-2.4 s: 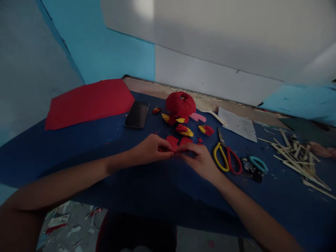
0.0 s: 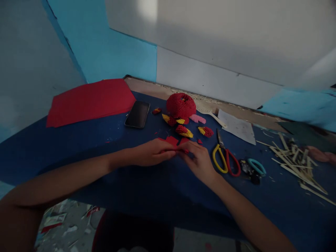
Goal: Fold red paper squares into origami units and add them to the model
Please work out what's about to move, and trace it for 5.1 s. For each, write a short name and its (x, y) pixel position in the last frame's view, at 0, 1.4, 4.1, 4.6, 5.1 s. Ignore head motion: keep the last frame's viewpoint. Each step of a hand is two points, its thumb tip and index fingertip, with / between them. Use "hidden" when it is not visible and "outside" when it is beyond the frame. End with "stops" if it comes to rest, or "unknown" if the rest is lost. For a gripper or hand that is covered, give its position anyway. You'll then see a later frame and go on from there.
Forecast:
small folded red paper unit: (177, 150) (205, 129) (203, 144) stops
right hand: (178, 151)/(175, 151) (204, 132)/(204, 130) (179, 152)/(174, 151) (178, 153)/(173, 152) (181, 151)/(175, 150)

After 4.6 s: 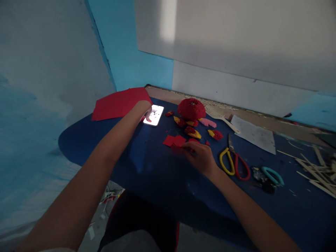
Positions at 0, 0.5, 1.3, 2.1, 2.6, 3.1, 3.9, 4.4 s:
red paper square: (178, 147) (180, 144) (183, 143) (186, 143) (186, 142) (185, 143) (183, 144) (180, 143)
left hand: (158, 120)/(153, 113) (162, 107)/(158, 110) (184, 140)/(183, 144) (183, 148)/(183, 148) (183, 147)/(181, 151) (183, 147)/(185, 150) (185, 148)/(186, 151) (180, 145)/(177, 150)
right hand: (184, 149)/(180, 148) (186, 147)/(182, 146) (189, 146)/(184, 144) (187, 143)/(190, 141) (188, 142)/(193, 142) (185, 147)/(188, 138) (184, 157)/(182, 158) (182, 159)/(180, 160)

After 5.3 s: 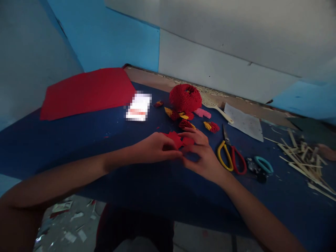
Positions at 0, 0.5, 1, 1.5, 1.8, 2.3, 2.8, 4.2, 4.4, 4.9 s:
red paper square: (180, 147) (185, 143) (182, 149) (182, 146) (186, 142) (182, 145) (178, 144) (176, 151) (179, 143) (181, 145)
left hand: (181, 154)/(177, 158) (179, 145)/(185, 144) (179, 151)/(180, 153) (182, 147)/(179, 147) (182, 141)/(178, 144) (177, 147)/(179, 149) (176, 145)/(178, 149) (172, 159)/(173, 164) (176, 147)/(176, 151) (180, 151)/(178, 155)
right hand: (180, 157)/(181, 155) (184, 147)/(185, 145) (186, 151)/(185, 152) (184, 153)/(182, 144) (192, 147)/(193, 134) (185, 149)/(180, 147) (189, 152)/(179, 149) (183, 158)/(177, 155) (183, 155)/(180, 153) (185, 147)/(185, 147)

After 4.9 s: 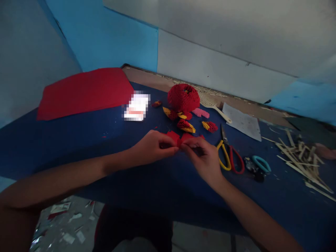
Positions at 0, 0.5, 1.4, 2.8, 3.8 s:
red paper square: (179, 144) (179, 144) (183, 153) (179, 145) (178, 146)
left hand: (178, 150)/(176, 154) (177, 150)/(175, 153) (181, 157)/(177, 161) (176, 152)/(176, 152) (176, 150)/(178, 151)
right hand: (183, 146)/(183, 147) (182, 145)/(185, 141) (188, 161)/(185, 163) (185, 148)/(179, 147) (183, 151)/(179, 149)

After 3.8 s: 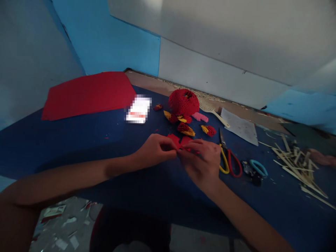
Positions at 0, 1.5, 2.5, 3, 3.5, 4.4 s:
red paper square: (178, 148) (182, 144) (176, 147) (179, 141) (179, 146) (181, 147)
left hand: (177, 152)/(178, 153) (178, 152)/(181, 150) (175, 148)/(174, 152) (177, 143)/(178, 150) (175, 145)/(174, 153) (178, 151)/(177, 150)
right hand: (183, 153)/(179, 151) (187, 146)/(184, 146) (179, 151)/(178, 151) (181, 148)/(178, 144) (182, 152)/(180, 148) (184, 150)/(181, 148)

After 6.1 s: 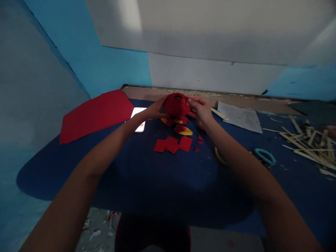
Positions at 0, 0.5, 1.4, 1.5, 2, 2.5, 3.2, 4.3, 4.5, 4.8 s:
red paper square: (190, 101) (204, 70) (194, 155) (198, 146) (181, 129) (182, 135) (192, 169) (159, 132) (159, 129) (157, 132)
round red modular origami model: (176, 106) (180, 81) (168, 149) (165, 154) (165, 156) (165, 157) (160, 161) (158, 146) stops
left hand: (172, 117)/(174, 95) (172, 88)/(173, 70) (168, 134)/(173, 127) (168, 137)/(172, 132) (174, 138)/(172, 140) (171, 142)/(177, 139) (177, 193)/(177, 175) (159, 146)/(156, 148) (159, 145)/(154, 149) (159, 147)/(155, 151)
right hand: (188, 98)/(190, 99) (202, 74)/(200, 78) (196, 154)/(197, 149) (198, 148)/(199, 143) (181, 130)/(180, 127) (183, 133)/(182, 132) (195, 168)/(194, 166) (161, 132)/(159, 126) (160, 130)/(159, 126) (158, 132)/(157, 129)

